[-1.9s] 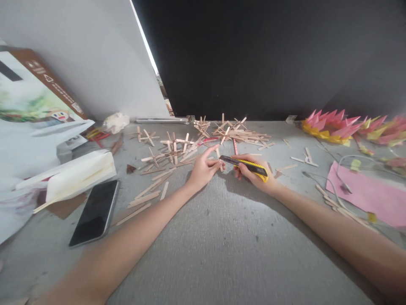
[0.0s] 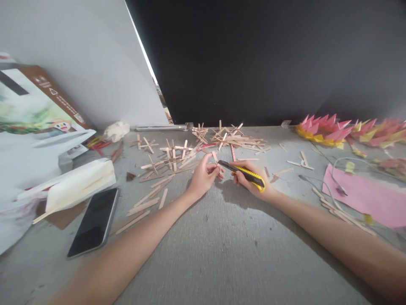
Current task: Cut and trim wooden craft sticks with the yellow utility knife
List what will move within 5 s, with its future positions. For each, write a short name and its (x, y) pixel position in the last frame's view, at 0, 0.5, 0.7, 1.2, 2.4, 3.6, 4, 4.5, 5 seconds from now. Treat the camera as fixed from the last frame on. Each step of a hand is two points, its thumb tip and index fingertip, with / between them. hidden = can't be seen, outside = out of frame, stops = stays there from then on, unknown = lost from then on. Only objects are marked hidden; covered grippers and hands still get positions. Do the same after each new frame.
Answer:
left hand: (224, 166)/(217, 156) (224, 167)/(220, 157) (223, 167)/(219, 156) (224, 167)/(220, 159) (224, 165)/(216, 167) (224, 168)/(218, 155) stops
right hand: (236, 173)/(230, 167) (235, 177)/(229, 168) (235, 177)/(229, 169) (235, 175)/(230, 168) (237, 174)/(231, 166) (238, 171)/(231, 167) (241, 168)/(233, 165) (241, 164)/(233, 163) (241, 162)/(233, 163)

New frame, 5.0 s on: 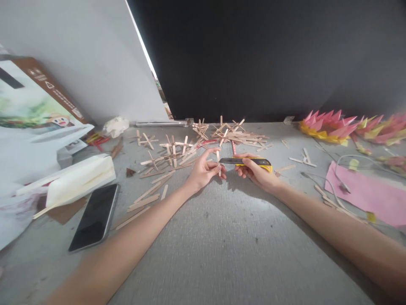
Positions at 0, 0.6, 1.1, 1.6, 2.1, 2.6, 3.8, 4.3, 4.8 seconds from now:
yellow and black utility knife: (247, 162) (248, 162) (252, 162) (252, 163) (251, 158) (251, 159) (251, 168) (251, 172) (249, 175)
wooden craft stick: (219, 163) (219, 163) (222, 164) (219, 160) (225, 165) (225, 168) (226, 178) stops
left hand: (226, 167)/(220, 152) (227, 168)/(221, 153) (230, 169)/(224, 155) (223, 162)/(218, 163) (222, 163)/(222, 164) (224, 163)/(221, 162) (224, 168)/(222, 167) (223, 175)/(227, 171) (223, 176)/(227, 170)
right hand: (242, 159)/(234, 159) (242, 158)/(235, 159) (247, 156)/(240, 160) (244, 161)/(245, 156) (241, 158)/(241, 159) (240, 160)/(241, 160) (238, 170)/(234, 171) (237, 172)/(230, 175) (234, 174)/(228, 180)

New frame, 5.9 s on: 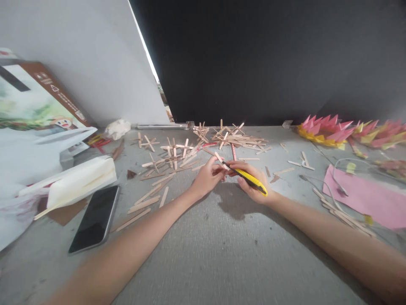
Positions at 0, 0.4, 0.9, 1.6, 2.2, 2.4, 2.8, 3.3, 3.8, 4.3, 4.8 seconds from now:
yellow and black utility knife: (247, 177) (245, 179) (244, 175) (242, 177) (241, 176) (241, 176) (239, 176) (241, 175) (242, 176) (244, 174) (245, 173)
left hand: (231, 170)/(224, 162) (229, 167)/(220, 165) (220, 164)/(221, 163) (220, 165)/(219, 164) (220, 166)/(218, 166) (221, 166)/(219, 166) (221, 167)/(217, 165) (219, 166)/(218, 166) (224, 167)/(220, 162) (222, 167)/(218, 153) (223, 164)/(220, 165)

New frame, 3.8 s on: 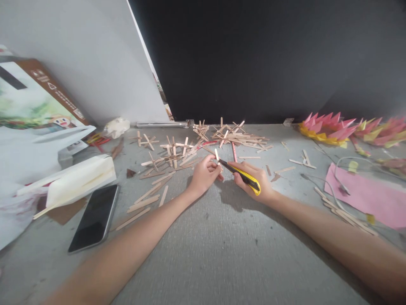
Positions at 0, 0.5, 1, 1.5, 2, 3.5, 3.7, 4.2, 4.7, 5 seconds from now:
yellow and black utility knife: (242, 175) (244, 172) (245, 172) (244, 173) (244, 174) (249, 165) (248, 165) (247, 164) (247, 164) (252, 176)
left hand: (224, 166)/(220, 161) (223, 165)/(218, 152) (223, 163)/(220, 164) (223, 163)/(216, 165) (225, 163)/(217, 147) (224, 165)/(219, 149) (225, 165)/(219, 150) (225, 164)/(218, 150) (225, 164)/(219, 150) (219, 160)/(209, 146)
right hand: (236, 174)/(228, 166) (237, 172)/(229, 164) (238, 172)/(231, 164) (237, 172)/(230, 164) (236, 173)/(229, 165) (243, 163)/(234, 160) (244, 161)/(234, 160) (244, 160)/(233, 160) (243, 159)/(233, 159) (243, 175)/(235, 167)

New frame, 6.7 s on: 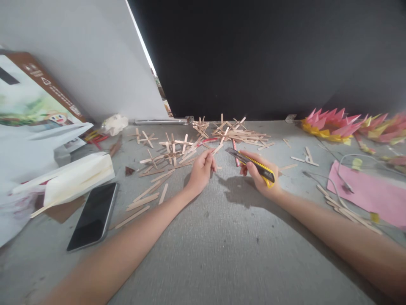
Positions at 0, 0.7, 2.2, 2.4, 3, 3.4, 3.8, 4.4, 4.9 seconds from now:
yellow and black utility knife: (253, 165) (260, 158) (250, 156) (250, 156) (250, 158) (248, 158) (250, 158) (248, 159) (246, 159)
wooden craft stick: (215, 152) (234, 177) stops
left hand: (213, 152)/(217, 154) (233, 179)/(227, 192) (241, 192)/(232, 176) (240, 192)/(232, 177) (239, 190)/(232, 178) (238, 190)/(232, 177) (239, 188)/(233, 176) (241, 185)/(233, 178) (238, 186)/(230, 177)
right hand: (247, 163)/(239, 153) (256, 152)/(257, 154) (240, 146)/(252, 159) (239, 147)/(252, 158) (237, 150)/(251, 161) (234, 152)/(249, 162) (236, 151)/(250, 161) (233, 153)/(247, 163) (231, 155)/(246, 164)

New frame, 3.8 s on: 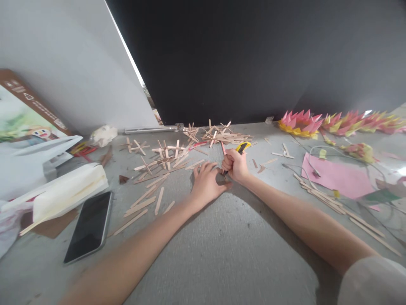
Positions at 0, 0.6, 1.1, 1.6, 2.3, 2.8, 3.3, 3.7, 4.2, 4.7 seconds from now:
right hand: (224, 151)/(237, 159) (222, 153)/(235, 161) (220, 155)/(234, 162) (224, 152)/(237, 160) (226, 140)/(233, 155) (226, 141)/(232, 156) (225, 145)/(231, 156) (221, 164)/(223, 165) (227, 169)/(230, 169) (225, 160)/(230, 167)

